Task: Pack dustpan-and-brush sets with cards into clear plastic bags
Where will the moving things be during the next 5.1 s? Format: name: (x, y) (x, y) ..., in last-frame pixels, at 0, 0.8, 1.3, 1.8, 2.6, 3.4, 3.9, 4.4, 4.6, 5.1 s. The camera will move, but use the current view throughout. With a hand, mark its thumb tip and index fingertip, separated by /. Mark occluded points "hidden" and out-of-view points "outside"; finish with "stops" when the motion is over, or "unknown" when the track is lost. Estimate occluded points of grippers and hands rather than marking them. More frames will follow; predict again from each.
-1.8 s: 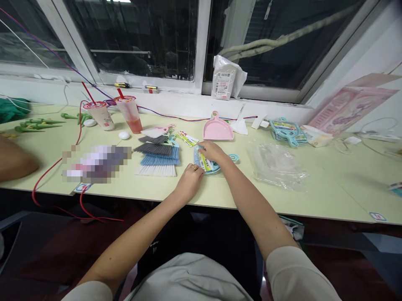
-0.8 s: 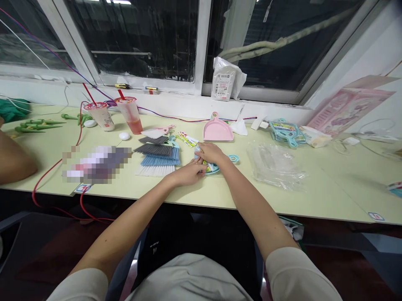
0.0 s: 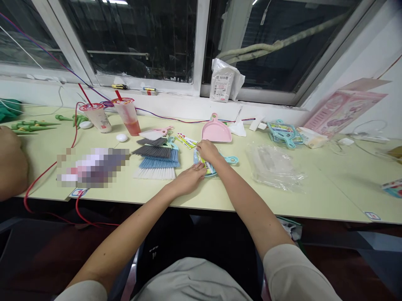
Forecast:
bagged teal dustpan-and-brush set: (210, 167) (209, 167) (210, 167) (211, 167) (210, 164) (211, 162) (219, 164) (231, 161) (238, 161) (238, 161)
left hand: (202, 176)/(207, 176) (202, 176)/(206, 176) (206, 170)/(204, 172) (201, 166)/(204, 158) (199, 179)/(206, 176) (192, 176)/(195, 170) (192, 177)/(195, 171) (192, 177)/(196, 173) (194, 178)/(199, 174) (229, 180)/(233, 168)
right hand: (198, 147)/(196, 147) (200, 148)/(199, 150) (199, 148)/(198, 150) (199, 148)/(197, 150) (204, 141)/(199, 141) (228, 172)/(222, 155) (230, 177)/(232, 160) (238, 172)/(245, 162) (271, 168)/(273, 158) (285, 171)/(279, 167)

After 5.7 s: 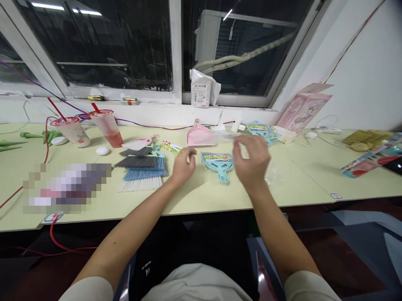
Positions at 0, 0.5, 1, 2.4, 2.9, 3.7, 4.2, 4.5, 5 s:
single clear plastic bag: (225, 137) (194, 159) (193, 162) (195, 166) (195, 166) (214, 172) (205, 177) (209, 174) (200, 169)
stack of clear plastic bags: (272, 170) (272, 170) (272, 170) (257, 164) (256, 164) (195, 123) (179, 131) (172, 136) (174, 136)
left hand: (194, 156)/(196, 153) (184, 149)/(174, 143) (184, 153)/(180, 146) (186, 160)/(182, 152) (186, 160)/(183, 152) (203, 168)/(202, 159) (198, 169)/(198, 163) (195, 166)/(193, 161) (186, 165)/(182, 153)
right hand: (236, 147)/(228, 140) (204, 166)/(198, 162) (210, 166)/(204, 155) (259, 159)/(264, 160) (264, 160)/(266, 157) (207, 124)/(215, 121) unknown

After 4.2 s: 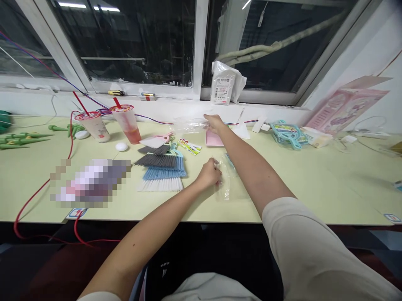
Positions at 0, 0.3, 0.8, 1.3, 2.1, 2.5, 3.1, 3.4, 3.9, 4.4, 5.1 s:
single clear plastic bag: (227, 181) (231, 177) (220, 170) (219, 166) (220, 169) (220, 172) (218, 171) (218, 173) (212, 168) (216, 171) (225, 172)
stack of clear plastic bags: (202, 128) (193, 133) stops
left hand: (219, 170)/(219, 164) (216, 167)/(213, 161) (205, 165)/(201, 152) (197, 162)/(199, 157) (212, 157)/(209, 157) (220, 167)/(210, 156) (213, 166)/(213, 165) (215, 175)/(214, 169) (239, 182)/(237, 182) (234, 173)/(232, 172) (222, 164)/(222, 167)

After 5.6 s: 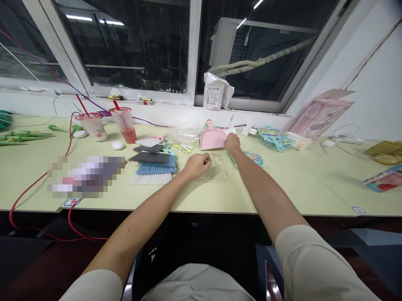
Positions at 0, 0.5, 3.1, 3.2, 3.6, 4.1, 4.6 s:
pink dustpan: (213, 138) (215, 130) (212, 153) (211, 153) (217, 147) stops
pink brush with white bristles: (151, 141) (151, 141) (158, 121) (159, 117) (213, 141) stops
left hand: (209, 161)/(210, 164) (208, 160)/(209, 163) (161, 123)/(152, 125) (162, 118)/(158, 119) (217, 152)/(217, 151) (218, 154)/(216, 151) (200, 136)/(193, 130)
right hand: (225, 141)/(227, 138) (225, 139)/(226, 137) (223, 141)/(219, 141) (223, 140)/(219, 142) (233, 134)/(218, 138) (221, 142)/(221, 137) (225, 140)/(223, 136)

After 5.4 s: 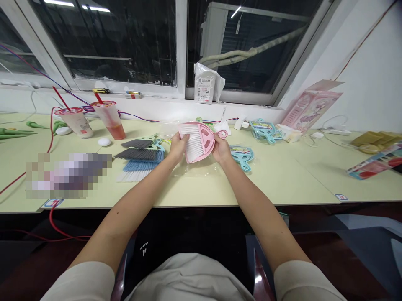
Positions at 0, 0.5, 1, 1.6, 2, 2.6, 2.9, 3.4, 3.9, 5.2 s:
pink dustpan: (199, 144) (201, 144) (201, 143) (199, 142) (200, 143) (198, 143) (198, 144) (198, 144) (197, 144) (208, 141)
pink brush with white bristles: (198, 140) (200, 141) (200, 141) (199, 139) (199, 140) (197, 141) (197, 141) (198, 141) (197, 139) (207, 136)
left hand: (190, 134)/(189, 132) (192, 138)/(191, 134) (192, 137)/(191, 133) (190, 135)/(189, 132) (190, 137)/(189, 132) (187, 137)/(187, 133) (187, 138)/(187, 133) (187, 137)/(185, 134) (186, 137)/(186, 133) (178, 151)/(179, 151)
right hand: (213, 131)/(213, 133) (214, 132)/(215, 133) (216, 129)/(215, 132) (223, 125)/(215, 130) (220, 127)/(220, 132) (214, 131)/(217, 134) (214, 131)/(217, 134) (215, 131)/(219, 135) (200, 140)/(205, 136) (217, 135)/(218, 135)

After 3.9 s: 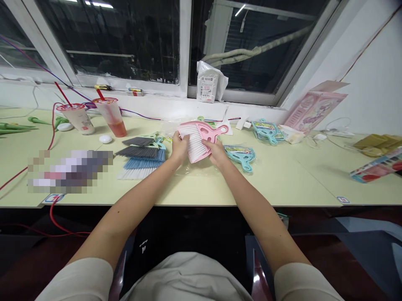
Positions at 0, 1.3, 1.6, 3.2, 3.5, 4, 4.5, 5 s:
pink dustpan: (199, 143) (210, 141) (209, 142) stops
pink brush with white bristles: (199, 138) (209, 135) stops
yellow-green label card: hidden (179, 142) (180, 142) (183, 141) (197, 128) (203, 139) (203, 141) (204, 143)
left hand: (188, 136)/(188, 132) (179, 150)/(180, 149) (182, 150)/(182, 148) (183, 149)/(185, 146) (195, 135)/(195, 130) (202, 145)/(203, 140) stops
right hand: (202, 139)/(207, 135) (219, 134)/(220, 134) (218, 135)/(218, 135) (217, 137)/(215, 136) (219, 137)/(218, 136) (215, 138)/(212, 136) stops

